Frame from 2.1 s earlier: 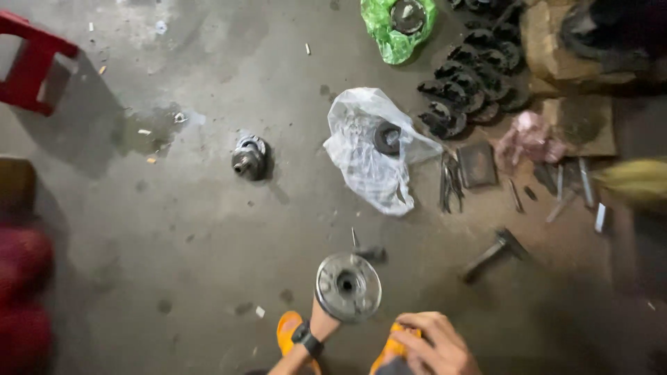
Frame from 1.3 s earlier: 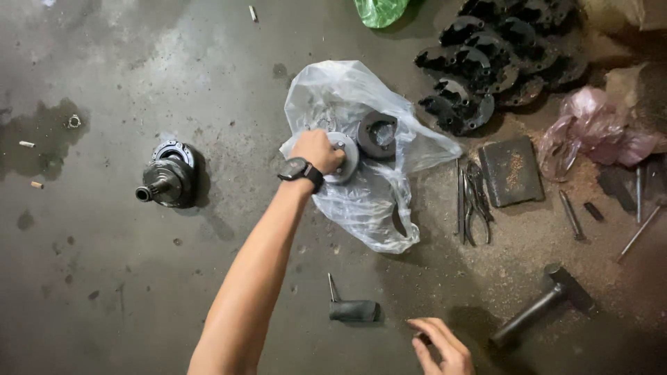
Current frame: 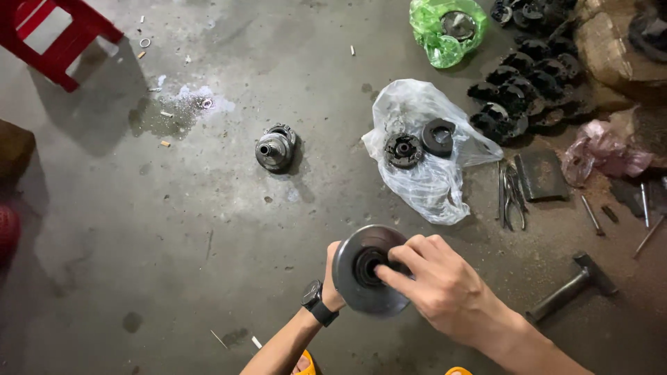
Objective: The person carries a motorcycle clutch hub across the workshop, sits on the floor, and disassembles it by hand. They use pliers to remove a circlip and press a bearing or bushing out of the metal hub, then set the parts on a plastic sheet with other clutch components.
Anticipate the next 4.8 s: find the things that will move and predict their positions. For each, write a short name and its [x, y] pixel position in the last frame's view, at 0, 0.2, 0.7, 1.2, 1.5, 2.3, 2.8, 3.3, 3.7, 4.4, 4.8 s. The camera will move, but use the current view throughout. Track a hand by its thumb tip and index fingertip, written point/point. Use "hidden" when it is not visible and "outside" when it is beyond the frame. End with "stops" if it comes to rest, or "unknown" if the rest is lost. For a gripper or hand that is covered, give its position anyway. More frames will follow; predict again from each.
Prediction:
round metal clutch drum: [372, 269] [380, 279] [376, 283] [388, 318] [390, 315] [405, 296] [406, 297] [410, 291] [411, 288] [401, 316] [443, 276]
left hand: [378, 272]/[375, 254] [382, 278]/[381, 255] [378, 289]/[362, 254] [381, 298]/[369, 262] [385, 308]/[376, 268] [400, 304]/[397, 287] [405, 308]/[397, 289] [400, 297]/[392, 284] [392, 293]/[387, 282] [394, 325]/[396, 281] [387, 257]/[400, 253]
right hand: [405, 286]/[382, 264] [404, 299]/[385, 280] [435, 275]/[431, 261] [463, 272]/[461, 260] [455, 275]/[453, 262] [419, 320]/[408, 297] [419, 315]/[413, 296] [422, 312]/[414, 293] [421, 310]/[415, 292] [442, 303]/[427, 295] [475, 302]/[474, 292]

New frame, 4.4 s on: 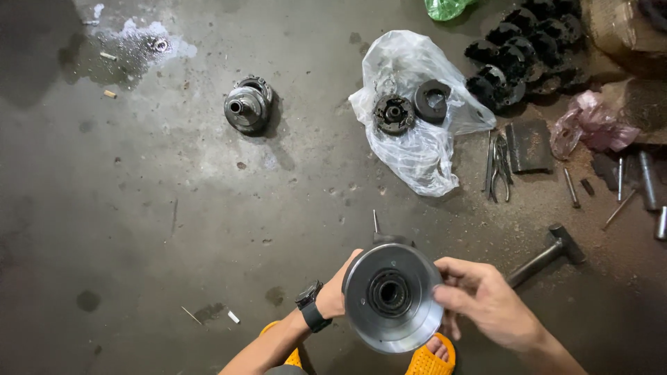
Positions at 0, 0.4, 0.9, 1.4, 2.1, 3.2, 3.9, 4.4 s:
round metal clutch drum: [392, 297] [439, 257] [446, 260] [445, 259] [443, 260] [360, 208] [352, 189] [348, 184]
left hand: [382, 303]/[386, 259] [380, 237]/[393, 232] [406, 276]/[420, 258] [404, 277]/[417, 255] [402, 274]/[415, 258] [328, 210]/[336, 210] [329, 202]/[331, 197] [246, 275]/[258, 272]
right hand: [440, 287]/[422, 276] [475, 286]/[472, 275] [480, 298]/[489, 284] [477, 298]/[486, 284] [473, 296]/[481, 283] [372, 226]/[375, 216] [358, 216]/[356, 211] [507, 254]/[491, 255]

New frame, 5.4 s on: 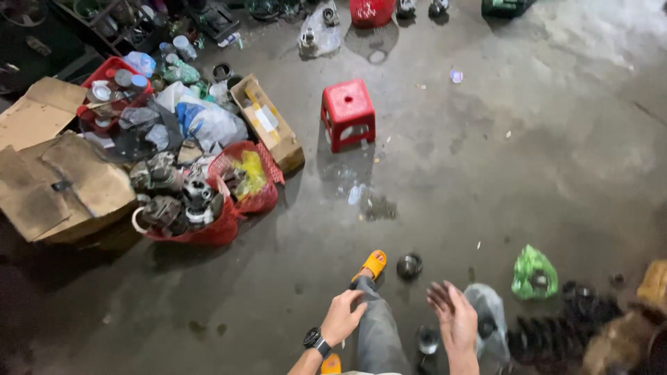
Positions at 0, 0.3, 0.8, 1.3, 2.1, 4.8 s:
left hand: [364, 303]/[361, 293] [383, 196]/[380, 192] [406, 66]/[403, 69] outside outside outside
right hand: [453, 291]/[443, 284] [472, 217]/[463, 216] [462, 46]/[454, 49] outside outside outside

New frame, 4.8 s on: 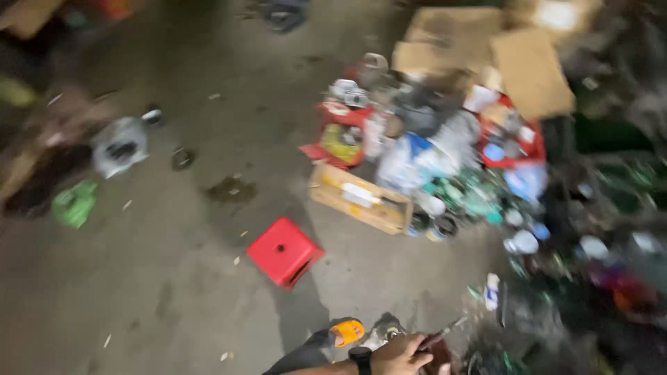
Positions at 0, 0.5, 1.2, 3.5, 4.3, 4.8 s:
round metal clutch drum: [152, 116] [152, 116] [152, 116] [152, 116] [163, 125] [166, 120]
dark-handled circlip pliers: [436, 339] [307, 310] [173, 173] [125, 42] [159, 101] [146, 99]
left hand: [428, 358]/[425, 345] [283, 339]/[286, 330] [162, 196]/[166, 204] [154, 54]/[159, 51] [170, 126]/[177, 133] [172, 117]/[177, 122]
right hand: [449, 349]/[440, 329] [323, 291]/[304, 290] [171, 167]/[159, 170] [108, 36]/[106, 47] [160, 94]/[157, 105] [149, 90]/[142, 99]

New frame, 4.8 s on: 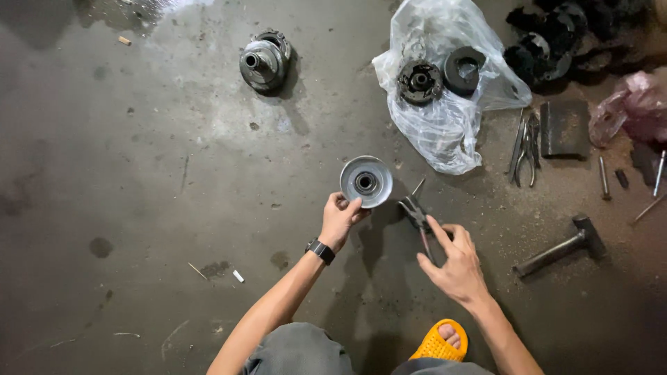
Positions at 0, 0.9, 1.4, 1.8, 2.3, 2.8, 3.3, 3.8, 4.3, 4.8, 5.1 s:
dark-handled circlip pliers: [421, 222] [399, 210] [399, 209] [400, 208] [403, 205] [404, 209] [404, 206] [409, 202] [381, 263] [376, 259] [376, 259]
left hand: [357, 199]/[351, 194] [359, 186]/[355, 182] [363, 189]/[357, 186] [362, 190]/[357, 188] [361, 191]/[356, 189] [361, 188]/[358, 187] [354, 187]/[355, 181] [363, 192]/[362, 187] [294, 173]/[292, 172] [343, 189]/[341, 183] [344, 190]/[344, 186]
right hand: [421, 258]/[431, 218] [403, 239]/[401, 201] [403, 238]/[401, 199] [407, 239]/[401, 200] [415, 232]/[404, 195] [416, 238]/[403, 201] [416, 233]/[403, 199] [417, 232]/[410, 191] [385, 282]/[383, 251] [372, 184]/[372, 174] [369, 183]/[368, 174]

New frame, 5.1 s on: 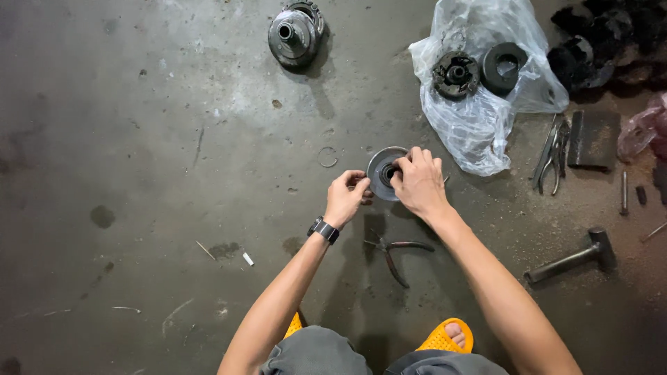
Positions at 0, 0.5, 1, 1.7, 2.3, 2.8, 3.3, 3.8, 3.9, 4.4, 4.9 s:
round metal clutch drum: [390, 173] [389, 173] [394, 174] [394, 174] [389, 170] [437, 246] [459, 293] [456, 296] [456, 294] [437, 255] [428, 270]
dark metal washer ring: hidden hidden [406, 163] [327, 154] [314, 159] stops
left hand: [366, 180]/[365, 175] [367, 180]/[366, 177] [356, 179]/[354, 174] [319, 157]/[319, 154] [324, 172]/[318, 168] [386, 227]/[393, 220] [397, 271]/[404, 256] [394, 274]/[402, 258] [393, 273]/[401, 258] [420, 269]/[420, 243] [414, 279]/[413, 249]
right hand: [396, 175]/[396, 166] [394, 172]/[399, 163] [417, 167]/[419, 156] [431, 167]/[435, 161] [411, 179]/[411, 179] [476, 249]/[481, 238] [523, 296]/[516, 270] [520, 304]/[512, 275] [519, 304]/[512, 276] [490, 273]/[481, 257] [456, 292]/[433, 267]

